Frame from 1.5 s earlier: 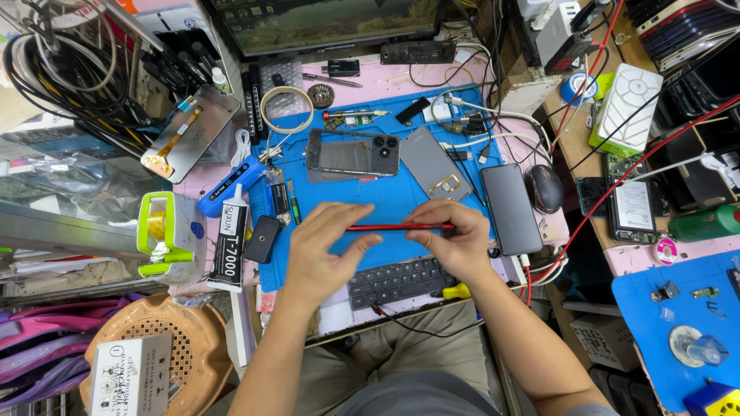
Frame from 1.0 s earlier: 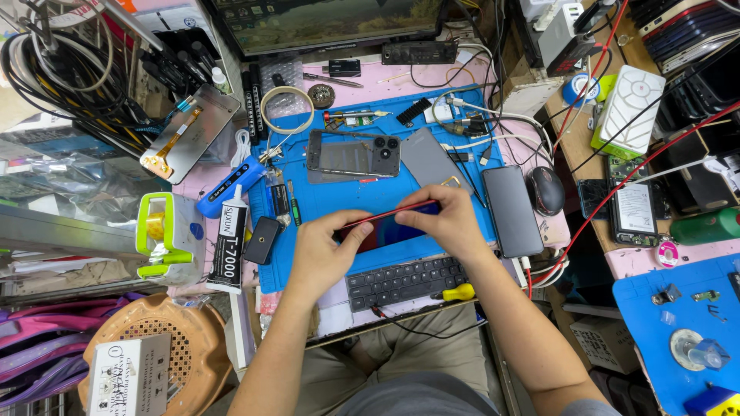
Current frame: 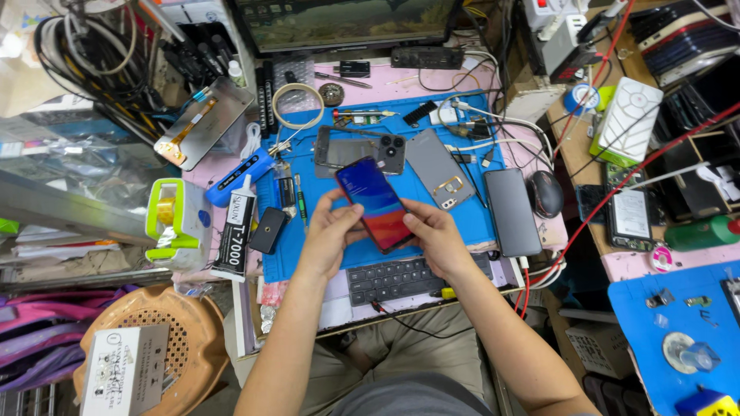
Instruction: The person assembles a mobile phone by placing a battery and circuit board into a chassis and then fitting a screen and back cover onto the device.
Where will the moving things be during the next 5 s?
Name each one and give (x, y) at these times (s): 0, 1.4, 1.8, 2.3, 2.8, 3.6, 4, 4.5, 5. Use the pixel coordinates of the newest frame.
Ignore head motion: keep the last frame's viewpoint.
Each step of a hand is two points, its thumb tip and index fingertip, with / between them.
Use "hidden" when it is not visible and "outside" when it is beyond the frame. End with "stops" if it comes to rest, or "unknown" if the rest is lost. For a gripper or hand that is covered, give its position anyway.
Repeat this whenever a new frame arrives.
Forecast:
smartphone body with screen and battery: (376, 203) (361, 200) (366, 205) (372, 220) (368, 233) (351, 192) (352, 190) (357, 193) (376, 216)
red phone back cover: (376, 203) (361, 200) (366, 205) (372, 220) (368, 233) (351, 192) (352, 190) (357, 193) (376, 216)
left hand: (359, 206)/(353, 189) (360, 195)/(345, 178) (368, 200)/(347, 169) (376, 206)/(373, 179) (382, 228)/(385, 175) (346, 181)/(314, 166) (346, 179)/(315, 165) (354, 185)/(321, 161) (374, 200)/(351, 166)
right hand: (407, 216)/(398, 201) (384, 227)/(381, 190) (387, 217)/(387, 181) (413, 195)/(400, 174) (413, 206)/(405, 200) (387, 226)/(382, 202) (392, 224)/(387, 206) (389, 228)/(386, 193) (402, 184)/(396, 168)

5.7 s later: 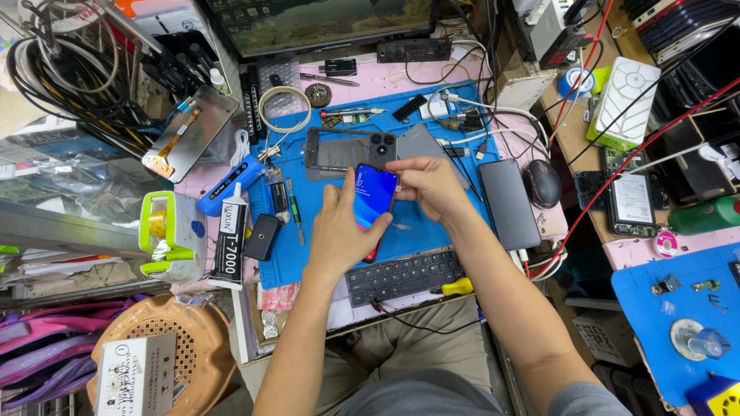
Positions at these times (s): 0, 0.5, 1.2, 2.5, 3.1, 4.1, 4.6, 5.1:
smartphone body with screen and battery: (371, 208) (379, 202) (380, 217) (343, 185) (311, 190) (319, 210) (287, 200) (308, 204)
red phone back cover: (372, 210) (383, 205) (385, 220) (368, 227) (378, 230) (380, 234) (379, 229) (381, 228)
left hand: (388, 221)/(346, 171) (387, 220)/(359, 182) (378, 242)/(368, 192) (330, 193)/(327, 191) (284, 180)/(304, 182) (288, 197)/(315, 189) (295, 208)/(284, 173) (314, 221)/(304, 173)
right hand: (402, 177)/(390, 168) (402, 173)/(392, 169) (397, 188)/(386, 180) (397, 184)/(388, 183) (392, 189)/(388, 186) (390, 192)/(387, 188) (401, 189)/(392, 189) (391, 186)/(388, 182)

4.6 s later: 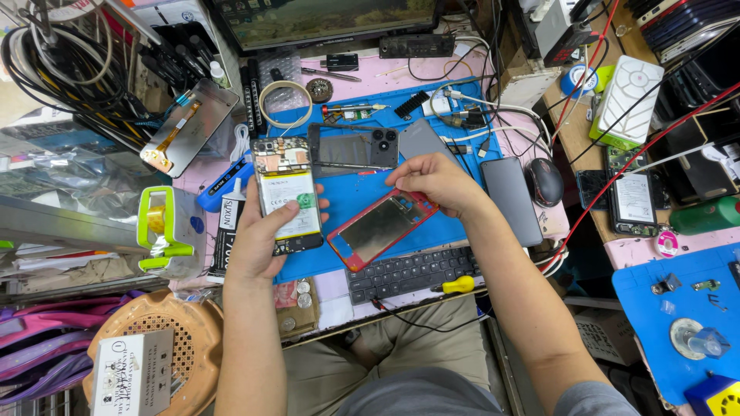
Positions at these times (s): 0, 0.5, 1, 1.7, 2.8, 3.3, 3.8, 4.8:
smartphone body with screen and battery: (288, 195) (310, 200) (336, 207) (352, 224) (351, 227) (349, 226) stops
left hand: (297, 203)/(285, 168) (316, 216)/(306, 168) (346, 226)/(328, 186) (365, 245)/(348, 201) (365, 246)/(342, 202) (391, 241)/(347, 197) stops
right hand: (403, 186)/(394, 186) (393, 183)/(390, 179) (389, 189)/(376, 179) (393, 203)/(390, 192) (392, 214)/(388, 196) stops

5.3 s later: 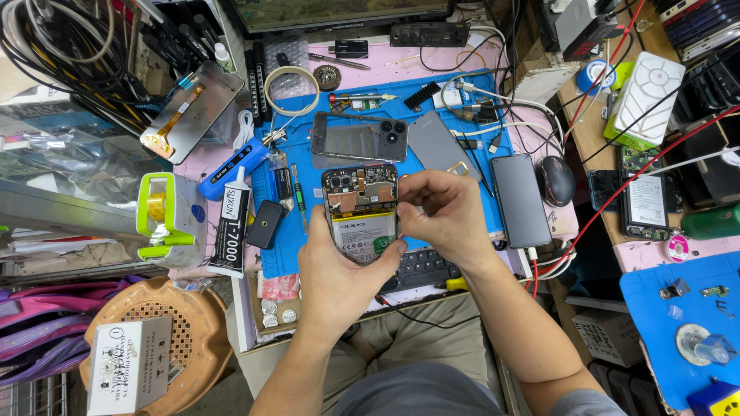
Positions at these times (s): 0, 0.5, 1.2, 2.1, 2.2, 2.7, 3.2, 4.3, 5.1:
smartphone body with screen and battery: (363, 222) (366, 227) (371, 229) (370, 228) (369, 228) (367, 228) (371, 226) (370, 178) (363, 172)
left hand: (402, 244)/(357, 206) (403, 251)/(357, 209) (408, 255)/(362, 213) (407, 256)/(362, 216) (407, 255)/(363, 216) (408, 252)/(362, 213) (408, 253)/(364, 213) (397, 192)/(364, 162) (375, 172)/(361, 151)
right hand: (402, 209)/(398, 195) (408, 215)/(402, 198) (406, 213)/(406, 200) (410, 219)/(403, 196) (411, 220)/(403, 197) (408, 215)/(401, 198) (415, 216)/(407, 194) (396, 163)/(392, 148) (391, 150)/(383, 142)

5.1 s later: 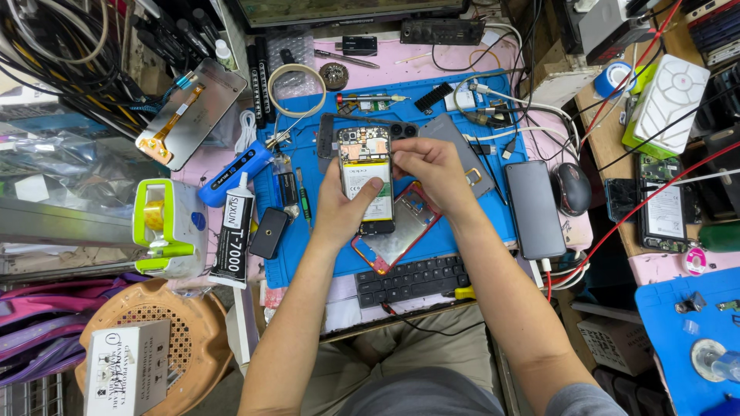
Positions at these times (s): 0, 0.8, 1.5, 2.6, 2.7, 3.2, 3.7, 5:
smartphone body with screen and battery: (367, 179) (354, 175) (345, 211) (370, 211) (371, 210) (389, 220) (384, 220) (394, 217)
red phone back cover: (398, 229) (398, 229) (401, 224) (398, 229) (396, 227) (401, 222) (396, 222) (399, 213)
left hand: (379, 180)/(366, 157) (364, 175)/(352, 150) (350, 215)/(348, 177) (371, 211)/(357, 206) (374, 209)/(359, 202) (400, 223)/(376, 210) (407, 241)/(365, 164) (338, 209)/(341, 195)
right hand: (397, 156)/(388, 147) (388, 186)/(385, 160) (389, 264)/(377, 275) (406, 265)/(411, 272) (408, 272)/(408, 276) (402, 274)/(419, 278) (408, 269)/(400, 222) (423, 262)/(424, 225)

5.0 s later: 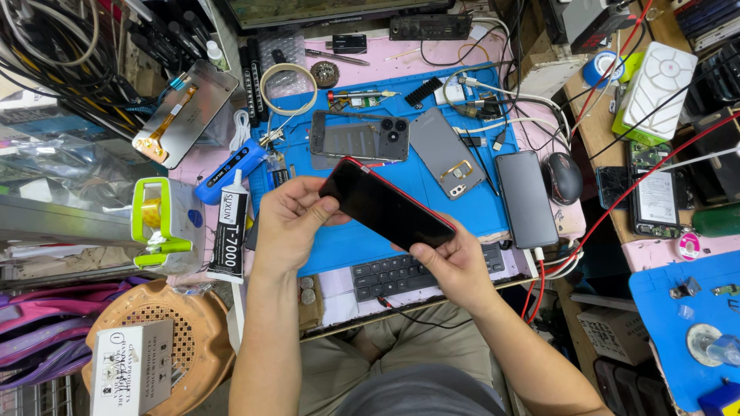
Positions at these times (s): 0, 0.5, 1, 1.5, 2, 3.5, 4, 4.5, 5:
smartphone body with screen and battery: (387, 206) (386, 227) (390, 233) (393, 224) (391, 225) (398, 208) (396, 202) (392, 198) (388, 190)
red phone back cover: (391, 201) (388, 218) (392, 225) (395, 221) (391, 217) (393, 211) (390, 205) (390, 198) (388, 190)
left hand: (333, 199)/(336, 186) (349, 208)/(353, 195) (367, 222)/(371, 216) (377, 219)/(380, 212) (378, 217)/(381, 207) (388, 224)/(371, 181) (388, 212)/(377, 188) (372, 211)/(364, 189) (359, 203)/(357, 180)
right hand: (416, 248)/(417, 214) (421, 254)/(416, 224) (422, 245)/(413, 216) (403, 232)/(404, 203) (401, 231)/(404, 214) (403, 221)/(396, 198) (402, 215)/(392, 192) (386, 216)/(394, 181) (400, 224)/(398, 172)

